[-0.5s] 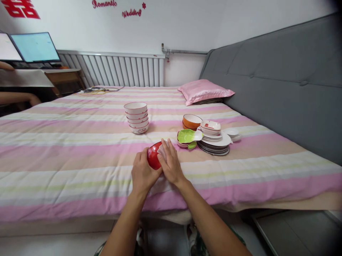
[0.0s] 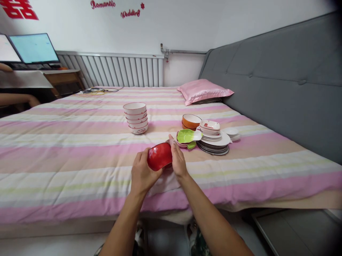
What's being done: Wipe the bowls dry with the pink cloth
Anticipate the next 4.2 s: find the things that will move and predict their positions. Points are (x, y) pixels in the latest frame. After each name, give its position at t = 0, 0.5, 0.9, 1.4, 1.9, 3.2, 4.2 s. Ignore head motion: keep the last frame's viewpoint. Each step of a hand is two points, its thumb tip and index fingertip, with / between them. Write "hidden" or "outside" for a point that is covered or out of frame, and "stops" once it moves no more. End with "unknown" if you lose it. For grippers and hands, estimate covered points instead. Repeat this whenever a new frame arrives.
red bowl: (160, 156) (159, 158) (156, 163) (154, 164) (156, 162) (153, 165) (159, 159)
pink cloth: (171, 176) (169, 179) (156, 156) (156, 155) (157, 154) (152, 158) (169, 175)
right hand: (174, 143)/(170, 135) (170, 146)/(165, 134) (160, 154)/(156, 140) (156, 156)/(159, 141) (162, 151)/(161, 141) (154, 160)/(149, 147) (170, 145)/(164, 139)

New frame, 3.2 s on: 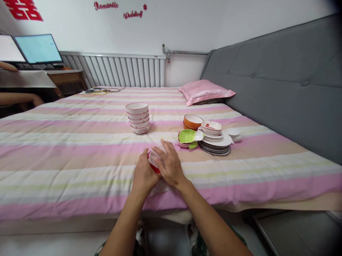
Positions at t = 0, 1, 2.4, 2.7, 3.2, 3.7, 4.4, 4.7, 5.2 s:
red bowl: (155, 164) (161, 158) (157, 162) (159, 161) (162, 158) (162, 158) (162, 157) (164, 157) (158, 160)
pink cloth: (154, 157) (171, 174) (156, 154) (163, 152) (172, 177) (171, 177) (172, 178) (173, 178) (161, 151)
left hand: (160, 167)/(149, 149) (166, 168)/(152, 149) (161, 165)/(152, 149) (163, 168)/(150, 147) (163, 170)/(153, 153) (162, 167)/(153, 148) (163, 169)/(152, 151) (163, 169)/(154, 154) (161, 169)/(152, 154)
right hand: (156, 159)/(152, 146) (172, 145)/(166, 139) (160, 155)/(154, 145) (166, 149)/(160, 141) (174, 146)/(169, 138) (175, 146)/(169, 137) (177, 144)/(171, 137) (179, 145)/(173, 137) (164, 152)/(160, 141)

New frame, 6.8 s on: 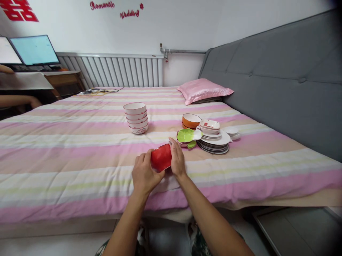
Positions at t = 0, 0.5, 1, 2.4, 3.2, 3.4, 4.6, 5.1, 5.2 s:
red bowl: (161, 158) (159, 159) (159, 157) (154, 160) (159, 160) (160, 160) (157, 160) (160, 158) (161, 157)
pink cloth: (170, 178) (166, 181) (167, 149) (156, 150) (163, 152) (163, 152) (162, 152) (170, 178) (170, 178)
right hand: (174, 145)/(169, 138) (167, 149)/(161, 139) (166, 151)/(167, 138) (154, 157)/(153, 157) (165, 147)/(166, 140) (167, 146)/(167, 140) (160, 151)/(162, 140) (169, 146)/(164, 138) (170, 145)/(165, 138)

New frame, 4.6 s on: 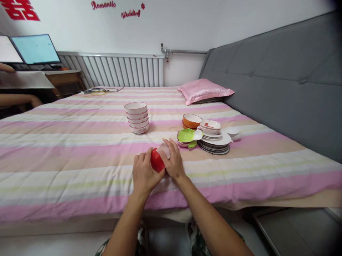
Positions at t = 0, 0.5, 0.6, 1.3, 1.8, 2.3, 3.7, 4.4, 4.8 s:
red bowl: (158, 159) (161, 158) (162, 157) (158, 156) (153, 153) (150, 152) (161, 158) (164, 155) (160, 153)
pink cloth: (164, 151) (171, 178) (171, 178) (167, 147) (161, 148) (159, 148) (166, 151) (175, 173) (173, 171)
left hand: (161, 167)/(153, 148) (163, 166)/(153, 148) (163, 166)/(154, 147) (160, 164)/(149, 147) (158, 159)/(143, 149) (154, 160)/(144, 151) (166, 165)/(156, 149) (164, 164)/(153, 147) (163, 162)/(148, 146)
right hand: (161, 151)/(163, 140) (170, 146)/(165, 138) (171, 145)/(166, 137) (171, 147)/(167, 138) (162, 153)/(160, 140) (157, 161)/(152, 148) (165, 148)/(161, 138) (176, 142)/(170, 137) (172, 145)/(169, 138)

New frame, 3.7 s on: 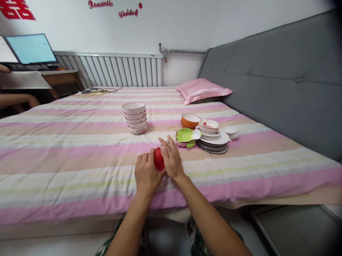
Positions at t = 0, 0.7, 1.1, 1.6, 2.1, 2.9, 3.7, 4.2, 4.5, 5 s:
red bowl: (159, 159) (162, 156) (158, 153) (155, 153) (152, 151) (153, 151) (156, 151) stops
pink cloth: (164, 151) (173, 173) (171, 171) (167, 148) (160, 148) (158, 148) (166, 146) (166, 147) (164, 148) (161, 147)
left hand: (165, 165)/(154, 149) (163, 164)/(151, 147) (162, 162)/(146, 147) (159, 160)/(142, 146) (155, 158)/(140, 146) (155, 158)/(142, 146) (162, 161)/(146, 151) (159, 160)/(145, 144) (160, 160)/(149, 143) (156, 157)/(146, 142)
right hand: (163, 148)/(159, 138) (174, 142)/(168, 137) (171, 145)/(168, 138) (166, 149)/(165, 140) (158, 157)/(157, 144) (157, 154)/(156, 142) (167, 148)/(168, 138) (167, 149)/(167, 139) (163, 152)/(164, 140) (157, 155)/(155, 142)

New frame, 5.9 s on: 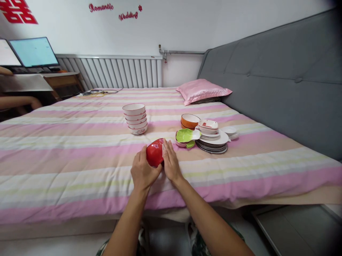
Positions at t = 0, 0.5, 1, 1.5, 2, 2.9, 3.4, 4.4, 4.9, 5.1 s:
pink cloth: (164, 149) (159, 149) (160, 148) (171, 176) (172, 174) (158, 154) (159, 148) (157, 149) (170, 174) (171, 174)
left hand: (159, 161)/(146, 145) (155, 158)/(147, 143) (160, 162)/(153, 144) (161, 165)/(154, 145) (159, 163)/(153, 145) (155, 158)/(146, 145) (151, 158)/(148, 147) (160, 162)/(153, 147) stops
right hand: (164, 150)/(163, 138) (154, 159)/(149, 146) (158, 152)/(155, 140) (167, 143)/(162, 136) (170, 143)/(165, 137) (158, 156)/(159, 142) (150, 161)/(148, 146) (159, 147)/(155, 136) (167, 143)/(163, 136) (168, 143)/(164, 137)

